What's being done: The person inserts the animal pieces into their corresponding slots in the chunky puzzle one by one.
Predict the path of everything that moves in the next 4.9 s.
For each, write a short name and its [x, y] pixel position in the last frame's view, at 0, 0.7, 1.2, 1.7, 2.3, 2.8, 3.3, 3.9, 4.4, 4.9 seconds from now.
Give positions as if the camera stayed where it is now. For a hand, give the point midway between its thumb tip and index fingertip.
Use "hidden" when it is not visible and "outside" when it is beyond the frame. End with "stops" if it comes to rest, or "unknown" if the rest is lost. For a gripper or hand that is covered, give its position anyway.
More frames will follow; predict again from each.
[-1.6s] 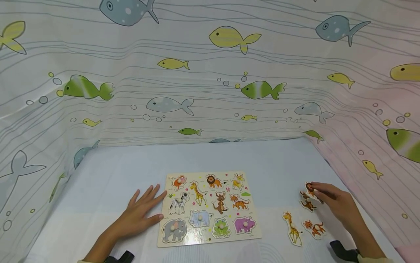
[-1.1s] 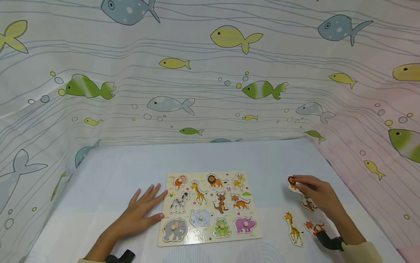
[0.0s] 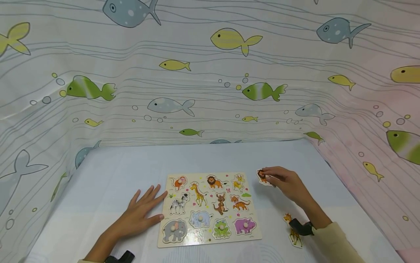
lion puzzle piece: [264, 178] [249, 176] [239, 176] [230, 176] [222, 175] [218, 177] [216, 178] stops
right hand: [261, 177] [244, 176] [235, 176] [226, 176] [217, 176] [213, 177] [211, 177] [210, 178] stops

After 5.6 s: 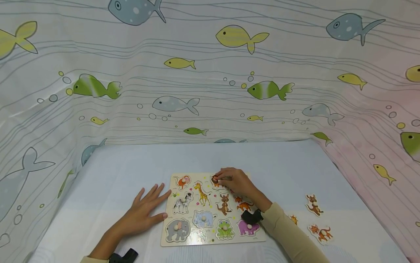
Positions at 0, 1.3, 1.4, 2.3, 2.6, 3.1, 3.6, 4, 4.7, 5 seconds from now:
right hand: [214, 183] [212, 178] [212, 175] [235, 169] [244, 172] [263, 178] [281, 181] [293, 184] [313, 191] [318, 193]

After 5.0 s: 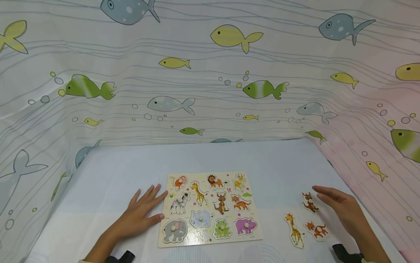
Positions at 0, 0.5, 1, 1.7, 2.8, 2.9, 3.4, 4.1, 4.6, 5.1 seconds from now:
right hand: [313, 191] [311, 195] [309, 198] [305, 199] [303, 198] [303, 198] [302, 200] [303, 201] [304, 200] [301, 195]

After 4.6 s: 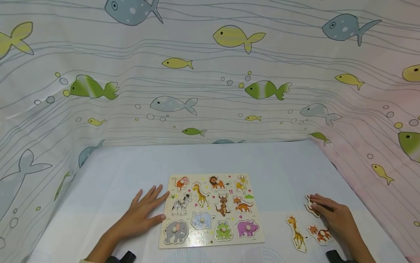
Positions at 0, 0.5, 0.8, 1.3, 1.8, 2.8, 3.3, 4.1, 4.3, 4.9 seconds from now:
kangaroo puzzle piece: [312, 206] [309, 202] [301, 197] [284, 193] [260, 193] [230, 197] [223, 202] [222, 204] stops
right hand: [308, 202] [304, 198] [298, 194] [278, 190] [253, 191] [224, 195] [218, 199] [216, 203] stops

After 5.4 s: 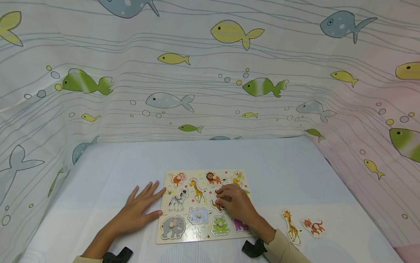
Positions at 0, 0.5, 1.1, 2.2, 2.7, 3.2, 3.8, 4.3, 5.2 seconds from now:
right hand: [212, 202] [213, 202] [211, 200] [248, 189] [293, 194] [316, 206] [318, 213] [313, 218] [310, 226]

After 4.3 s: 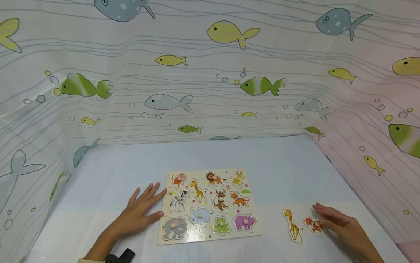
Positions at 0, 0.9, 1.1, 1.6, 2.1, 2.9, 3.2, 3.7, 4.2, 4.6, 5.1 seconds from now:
tiger puzzle piece: [314, 225] [314, 225] [314, 225] [316, 220] [316, 212] [279, 197] [267, 194] [249, 194] [243, 195] [240, 195] [239, 196]
right hand: [314, 216] [311, 224] [311, 225] [313, 219] [313, 210] [274, 196] [261, 193] [243, 195] [237, 195] [234, 196] [233, 196]

